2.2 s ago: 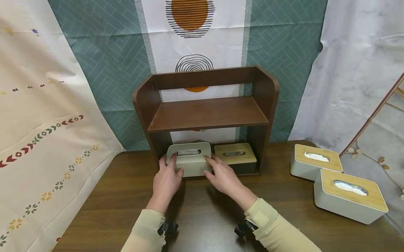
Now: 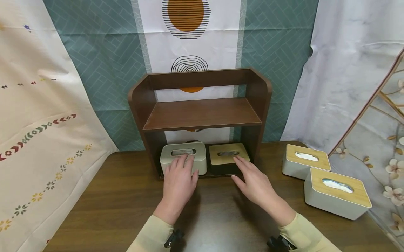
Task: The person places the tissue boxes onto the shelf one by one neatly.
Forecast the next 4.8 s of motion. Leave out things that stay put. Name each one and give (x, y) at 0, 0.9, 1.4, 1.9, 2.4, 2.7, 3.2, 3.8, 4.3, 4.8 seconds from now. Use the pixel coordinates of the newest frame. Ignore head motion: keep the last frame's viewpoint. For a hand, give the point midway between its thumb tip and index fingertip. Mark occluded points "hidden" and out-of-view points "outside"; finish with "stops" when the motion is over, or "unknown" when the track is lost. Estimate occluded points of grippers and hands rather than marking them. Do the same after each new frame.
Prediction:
left hand: (193, 164) (223, 171) (222, 173) (223, 172) (234, 172) (245, 173) (263, 178) (285, 178) (300, 180) (312, 185)
right hand: (231, 168) (238, 169) (237, 171) (240, 170) (256, 172) (270, 173) (290, 173) (316, 176) (332, 179) (343, 182)

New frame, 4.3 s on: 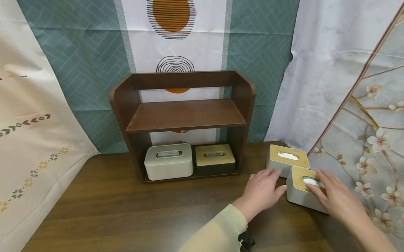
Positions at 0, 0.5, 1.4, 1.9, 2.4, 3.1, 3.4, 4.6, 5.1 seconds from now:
larger white tissue box with bamboo lid: (314, 190) (313, 190) (314, 190) (313, 190) (308, 190) (292, 190) (284, 189) (248, 187) (236, 186)
left hand: (282, 179) (293, 182) (301, 189) (300, 189) (295, 190) (279, 190) (270, 189) (233, 186) (221, 185)
right hand: (311, 176) (321, 179) (323, 182) (323, 182) (316, 182) (300, 181) (291, 181) (253, 180) (241, 181)

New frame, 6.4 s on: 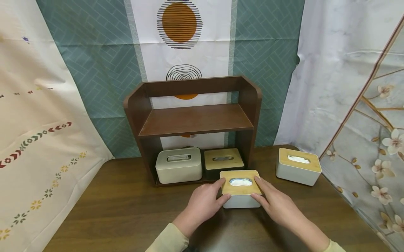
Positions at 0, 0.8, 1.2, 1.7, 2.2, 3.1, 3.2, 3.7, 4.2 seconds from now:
larger white tissue box with bamboo lid: (241, 189) (241, 184) (240, 176) (236, 162) (231, 142) (224, 118) (224, 117) (222, 112) (223, 111)
left hand: (226, 189) (225, 184) (222, 176) (215, 162) (210, 142) (204, 113) (205, 111) (204, 106) (207, 104)
right hand: (251, 187) (252, 181) (253, 175) (251, 160) (246, 138) (236, 107) (236, 106) (232, 102) (232, 101)

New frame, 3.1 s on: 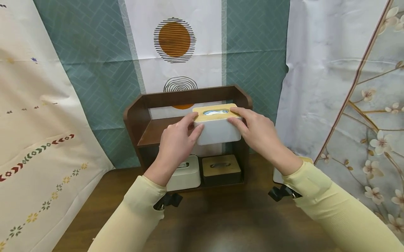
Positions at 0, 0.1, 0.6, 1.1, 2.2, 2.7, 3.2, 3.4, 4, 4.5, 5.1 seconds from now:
left hand: (198, 120) (198, 118) (198, 113) (201, 112) (202, 113) (202, 113) (202, 120) (202, 124) (213, 146) (229, 160) (245, 165)
right hand: (228, 114) (227, 113) (224, 109) (225, 108) (228, 112) (229, 113) (237, 120) (241, 126) (249, 145) (260, 155) (278, 159)

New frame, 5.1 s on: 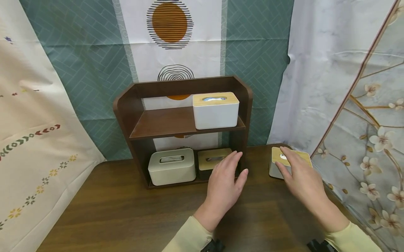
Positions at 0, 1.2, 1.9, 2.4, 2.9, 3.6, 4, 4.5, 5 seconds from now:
smaller white tissue box with bamboo lid: (291, 164) (291, 164) (291, 164) (290, 164) (291, 164) (290, 164) (288, 166) (284, 170) (277, 175)
left hand: (243, 162) (268, 162) (271, 162) (274, 164) (275, 167) (276, 169) (275, 170) (273, 175) (265, 181)
right hand: (277, 155) (300, 158) (303, 161) (304, 162) (303, 166) (303, 167) (302, 169) (299, 173) (292, 179)

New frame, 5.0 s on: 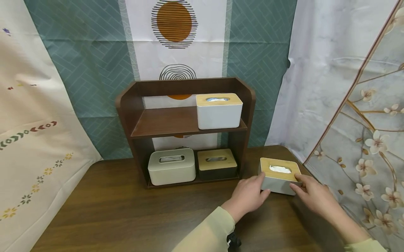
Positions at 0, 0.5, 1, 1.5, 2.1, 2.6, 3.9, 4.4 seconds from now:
smaller white tissue box with bamboo lid: (280, 176) (272, 180) (262, 184) (251, 187) (233, 189) (231, 188) stops
left hand: (266, 181) (256, 188) (247, 196) (235, 201) (218, 200) (214, 191) stops
right hand: (292, 179) (284, 185) (274, 189) (263, 192) (245, 196) (243, 188) stops

